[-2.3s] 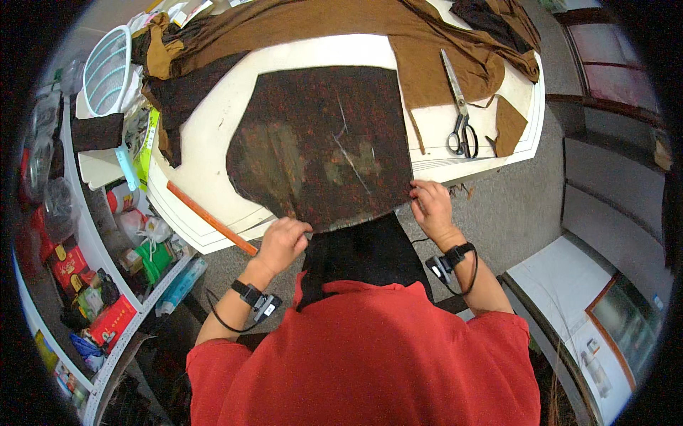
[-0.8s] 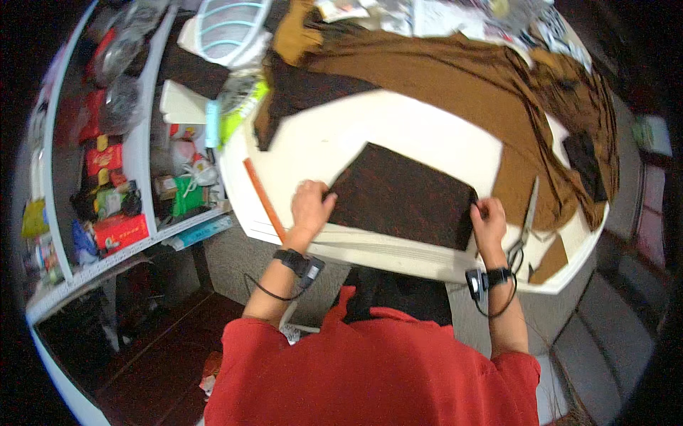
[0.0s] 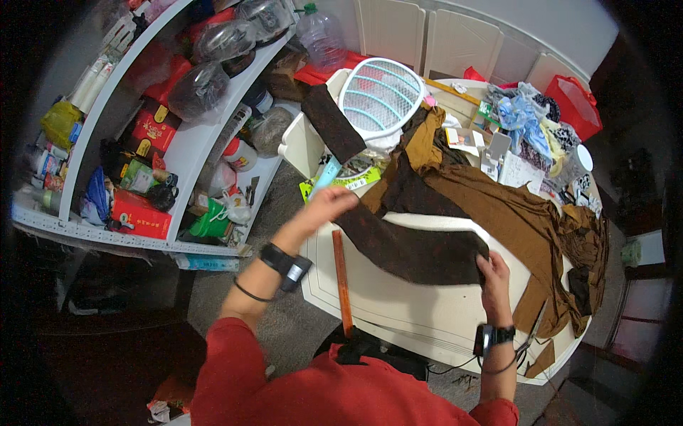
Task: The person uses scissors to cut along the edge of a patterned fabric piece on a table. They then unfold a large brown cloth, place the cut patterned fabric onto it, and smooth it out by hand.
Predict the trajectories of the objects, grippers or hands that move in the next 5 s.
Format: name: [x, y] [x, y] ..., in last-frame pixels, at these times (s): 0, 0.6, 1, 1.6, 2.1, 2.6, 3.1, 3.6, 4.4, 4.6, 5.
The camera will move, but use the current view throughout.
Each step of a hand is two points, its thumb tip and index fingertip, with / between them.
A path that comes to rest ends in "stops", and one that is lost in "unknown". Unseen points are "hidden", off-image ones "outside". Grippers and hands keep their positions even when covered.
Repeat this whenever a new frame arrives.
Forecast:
dark patterned cut fabric piece: [416, 252] [330, 129] [348, 132] stops
large brown cloth with dark patterned side: [502, 211] [502, 211] [502, 211] [502, 211] [514, 229] [446, 236] [405, 262] [398, 273] [468, 198] [447, 250] [426, 281]
black-handled tailor scissors: [531, 335] [531, 335] [531, 335] [529, 334] [538, 362] [548, 338] [554, 304] [560, 309] [571, 313] stops
left hand: [354, 203]/[356, 201] [255, 151]/[257, 151] [299, 204]/[300, 197] [480, 287]/[478, 279] [531, 254]/[530, 254] [359, 233]/[374, 221] [254, 272]/[265, 256] [259, 276]/[270, 266] [245, 169]/[250, 162] [300, 219]/[302, 219] [344, 292]/[336, 283]
right hand: [481, 259]/[479, 250] [429, 241]/[428, 237] [494, 325]/[497, 322] [516, 337]/[523, 338] [528, 366]/[533, 362] [540, 341]/[544, 338] [548, 309]/[553, 305] [553, 312]/[560, 305] [597, 283]/[600, 277] [580, 308]/[582, 304] [560, 328]/[561, 326]

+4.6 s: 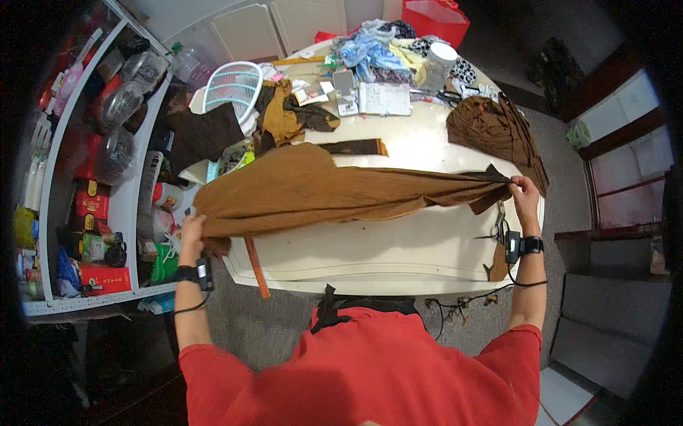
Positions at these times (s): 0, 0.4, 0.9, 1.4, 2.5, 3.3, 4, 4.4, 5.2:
large brown cloth with dark patterned side: [336, 192] [338, 229] [349, 226] [360, 223] [349, 217] [343, 204] [352, 223] [369, 228] [365, 232]
left hand: [203, 220]/[205, 219] [265, 267]/[258, 264] [238, 237]/[244, 232] [287, 243]/[288, 241] [191, 216]/[196, 221] [185, 181]/[191, 180] [212, 242]/[219, 241] [224, 245]/[214, 240] [283, 227]/[278, 222]
right hand: [511, 186]/[511, 182] [507, 218]/[509, 216] [525, 208]/[525, 207] [511, 224]/[519, 217] [495, 207]/[492, 209] [504, 182]/[504, 184] [478, 245]/[479, 243] [477, 238]/[479, 236] [472, 229]/[472, 232]

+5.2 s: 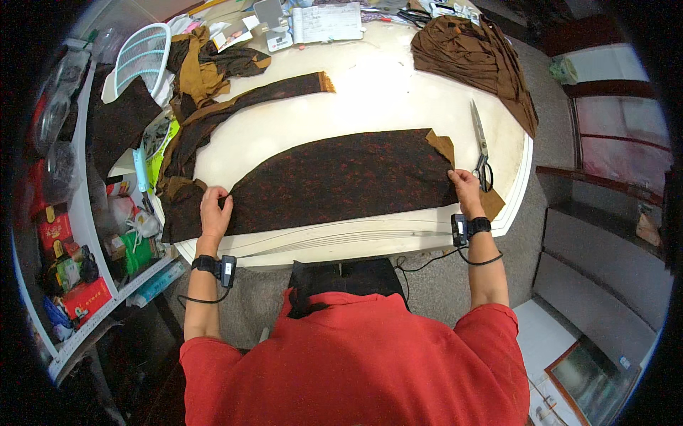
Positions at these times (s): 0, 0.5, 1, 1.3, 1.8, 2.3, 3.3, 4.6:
large brown cloth with dark patterned side: [326, 181] [322, 190] [324, 190] [324, 190] [315, 190] [300, 215] [344, 186] [512, 392]
left hand: [228, 195]/[223, 191] [239, 203]/[234, 200] [236, 200]/[232, 190] [234, 195]/[231, 191] [233, 200]/[228, 199] [186, 207]/[186, 208] [262, 228]/[263, 212] outside
right hand: [451, 174]/[451, 176] [455, 177]/[455, 180] [451, 159]/[459, 155] [454, 148]/[460, 149] [448, 157]/[452, 156] [510, 157]/[508, 153] [477, 217]/[484, 213] outside

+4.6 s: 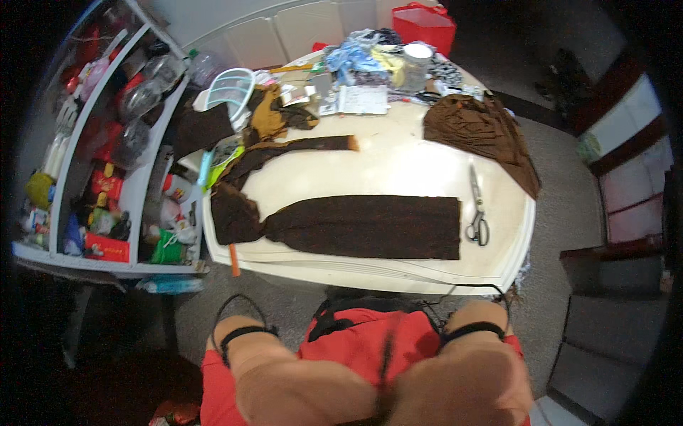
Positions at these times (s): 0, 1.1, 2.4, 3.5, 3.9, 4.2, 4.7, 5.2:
large brown cloth with dark patterned side: [336, 226] [336, 226] [200, 242] [102, 319] [120, 213] [173, 83] [246, 181] [303, 211]
left hand: outside [335, 291]/[344, 284] [125, 202]/[134, 188] unknown
right hand: outside [489, 301]/[483, 304] [373, 217]/[372, 211] [236, 253]/[232, 243] [338, 102]/[329, 96] [484, 37]/[481, 29] [472, 220]/[473, 212] [435, 274]/[437, 268]

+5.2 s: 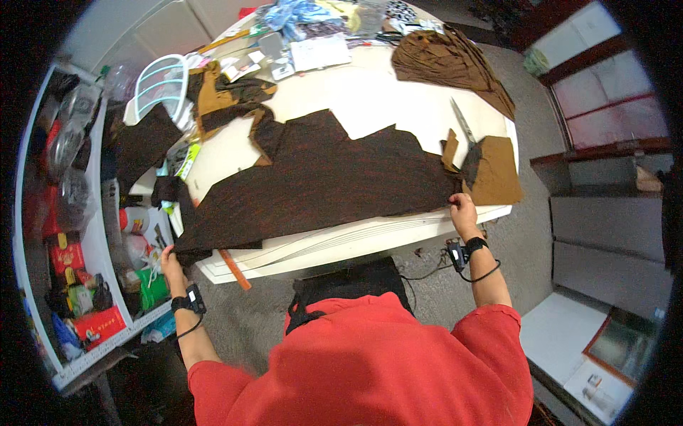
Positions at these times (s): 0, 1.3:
large brown cloth with dark patterned side: [326, 179] [390, 131]
left hand: [172, 253]/[172, 245] [230, 152]/[230, 140]
right hand: [453, 206]/[453, 200] [525, 146]/[525, 131]

